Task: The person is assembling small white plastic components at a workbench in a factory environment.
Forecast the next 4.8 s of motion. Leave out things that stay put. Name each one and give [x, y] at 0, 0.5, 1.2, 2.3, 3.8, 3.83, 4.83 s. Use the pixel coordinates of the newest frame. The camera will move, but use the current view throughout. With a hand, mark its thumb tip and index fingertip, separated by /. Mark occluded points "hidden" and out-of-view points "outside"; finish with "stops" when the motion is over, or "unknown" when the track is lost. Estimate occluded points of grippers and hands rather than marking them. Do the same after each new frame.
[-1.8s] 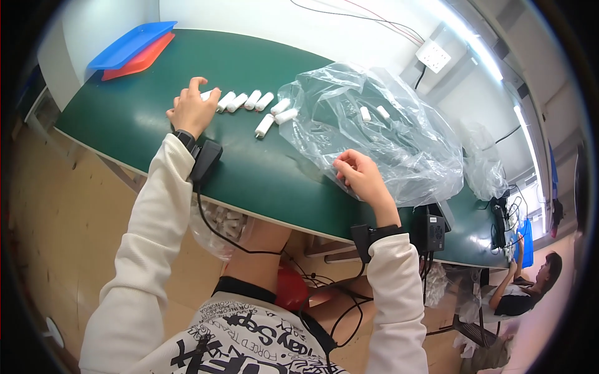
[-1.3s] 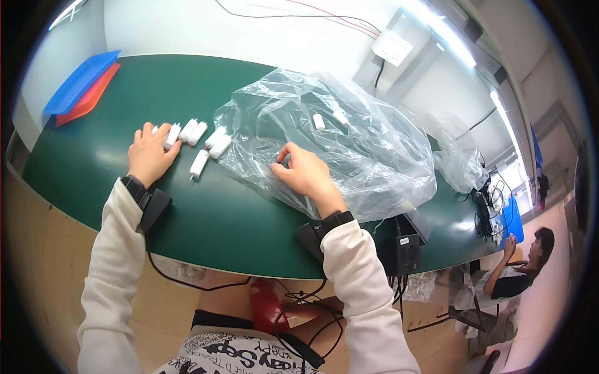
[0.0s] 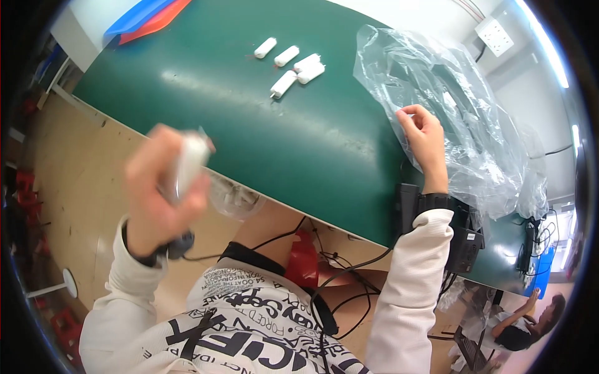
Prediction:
bunch of white plastic tubes: [292, 66] [292, 66] [292, 66] [268, 46] [275, 61] [272, 61] hidden
large clear plastic bag: [447, 112] [445, 117] [448, 119] [456, 130] [454, 124] [452, 123] [443, 123]
left hand: [200, 176]/[201, 156] [223, 157]/[236, 165] [277, 232]/[283, 205] [264, 46]/[268, 33] [271, 66]/[269, 48] [277, 67]/[275, 50] [239, 176]/[238, 163]
right hand: [399, 114]/[402, 117] [405, 109]/[401, 113] [399, 111]/[398, 114] [387, 107]/[385, 107] [392, 112]/[391, 110] [394, 114]/[394, 113] [396, 113]/[393, 115]

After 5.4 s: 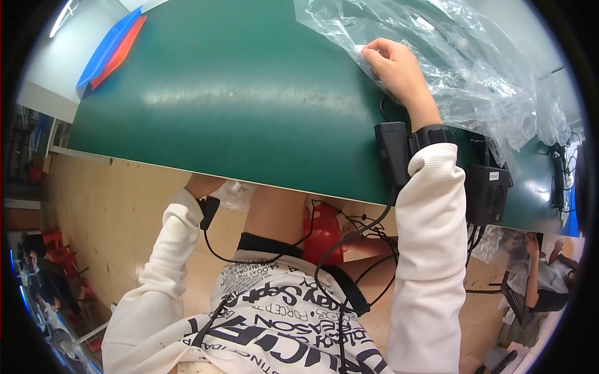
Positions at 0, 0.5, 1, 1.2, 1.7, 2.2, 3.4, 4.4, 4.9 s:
large clear plastic bag: [431, 56] [430, 51] [433, 51] [431, 44] [432, 44] [421, 33] [425, 32] outside outside
left hand: [235, 168]/[236, 162] [219, 186]/[206, 169] [272, 277]/[248, 264] [319, 206]/[332, 198] [330, 69]/[338, 55] [329, 55]/[331, 41] [316, 26]/[322, 39] [220, 2]/outside [109, 9]/[96, 6]
right hand: [364, 52]/[367, 56] [363, 54]/[363, 56] [361, 57]/[365, 60] [363, 43]/[368, 46] [388, 65]/[393, 56] [345, 63]/[354, 50] [324, 64]/[330, 45] [384, 55]/[399, 43] [351, 53]/[378, 8]

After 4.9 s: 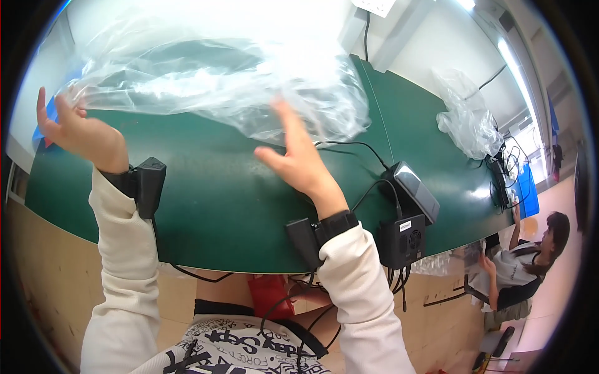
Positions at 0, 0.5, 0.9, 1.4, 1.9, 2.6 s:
large clear plastic bag: [239, 79] [229, 90] [205, 89] [211, 93] [197, 96] [197, 96]
left hand: [64, 95]/[53, 85] [248, 146]/[250, 113] [220, 134]/[215, 107] [199, 125]/[195, 117] [198, 97]/[165, 55] [237, 155]/[238, 124]
right hand: [265, 141]/[290, 90] [249, 165]/[239, 158] [264, 147]/[262, 148] [261, 152]/[261, 130] [273, 140]/[284, 111] [274, 141]/[271, 138]

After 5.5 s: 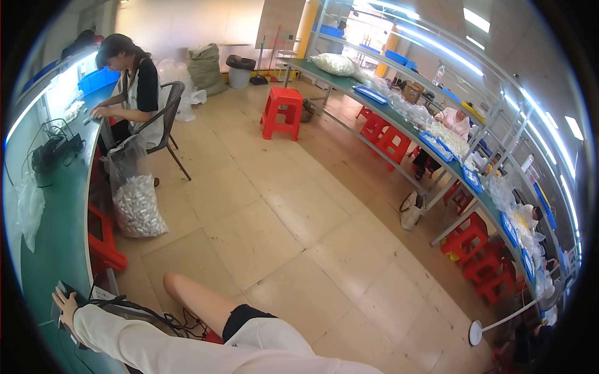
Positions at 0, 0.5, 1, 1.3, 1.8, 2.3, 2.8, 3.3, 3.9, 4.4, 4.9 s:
dark gray power bank: [67, 297] [67, 297] [67, 297] [67, 297] [67, 297] [63, 310] [59, 306] [61, 308] [67, 312] [67, 310] [64, 316]
right hand: [63, 325]/[55, 305] [60, 318]/[52, 294] [90, 341]/[72, 325] [96, 352]/[67, 319] [93, 351]/[65, 317] [88, 337]/[62, 302] [83, 334]/[59, 298] [82, 337]/[66, 303] [79, 330]/[61, 300] [71, 322]/[60, 298] [72, 329]/[61, 307]

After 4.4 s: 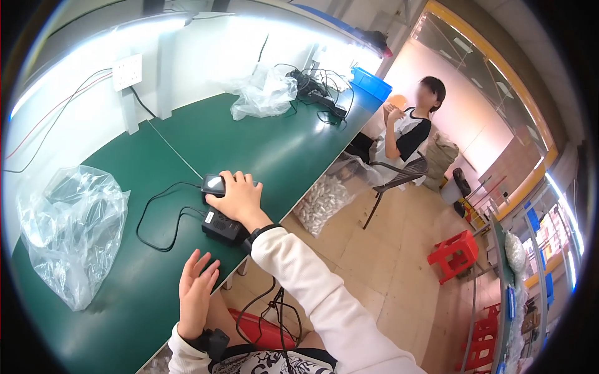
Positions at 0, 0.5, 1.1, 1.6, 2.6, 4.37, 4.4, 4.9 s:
black box with fan and cables: [223, 225] [223, 225] [214, 240] [220, 243] [277, 214] [158, 323] [160, 321] [334, 298]
dark gray power bank: [219, 189] [234, 178] [234, 175] [228, 187] [349, 180] [188, 315] [190, 313] [372, 285]
red plastic stool: [262, 332] [262, 332] [262, 332] [262, 332] [262, 332] [255, 346] [258, 342] [361, 310]
left hand: [208, 275]/[200, 251] [197, 259]/[190, 241] [211, 255]/[214, 260] [212, 236]/[221, 243] [249, 200]/[261, 205] [88, 272]/[104, 286] [89, 272]/[105, 285] [295, 277]/[294, 282]
right hand: [212, 199]/[225, 176] [205, 202]/[220, 183] [209, 206]/[230, 189] [213, 219]/[229, 201] [304, 188]/[302, 191] [256, 334]/[255, 340] [256, 331]/[255, 337] [349, 326]/[347, 328]

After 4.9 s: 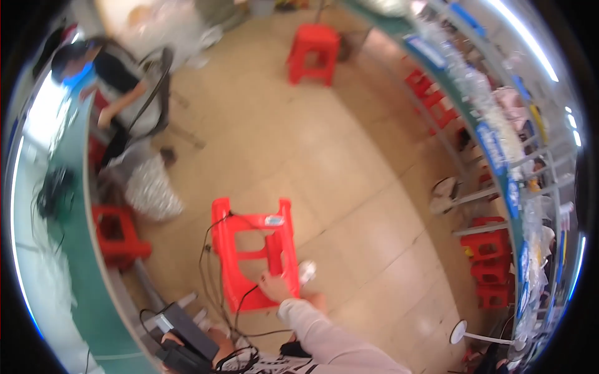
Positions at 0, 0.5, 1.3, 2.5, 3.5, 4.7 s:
black box with fan and cables: [184, 360] [279, 259] [441, 144] hidden [391, 105] [470, 106]
dark gray power bank: [187, 330] [303, 230] [449, 146] [361, 118] [393, 110] [474, 106]
red plastic stool: [256, 252] [394, 222] [458, 219] [414, 190] [421, 186] [446, 167]
left hand: [165, 372]/[173, 357] [243, 246]/[269, 220] [441, 125]/[437, 136] [356, 116]/[357, 118] [395, 99]/[385, 106] [472, 99]/[473, 109]
right hand: [259, 280]/[263, 278] [372, 226]/[379, 222] [453, 214]/[446, 221] [410, 179]/[408, 182] [413, 175]/[415, 177] [457, 190]/[451, 191]

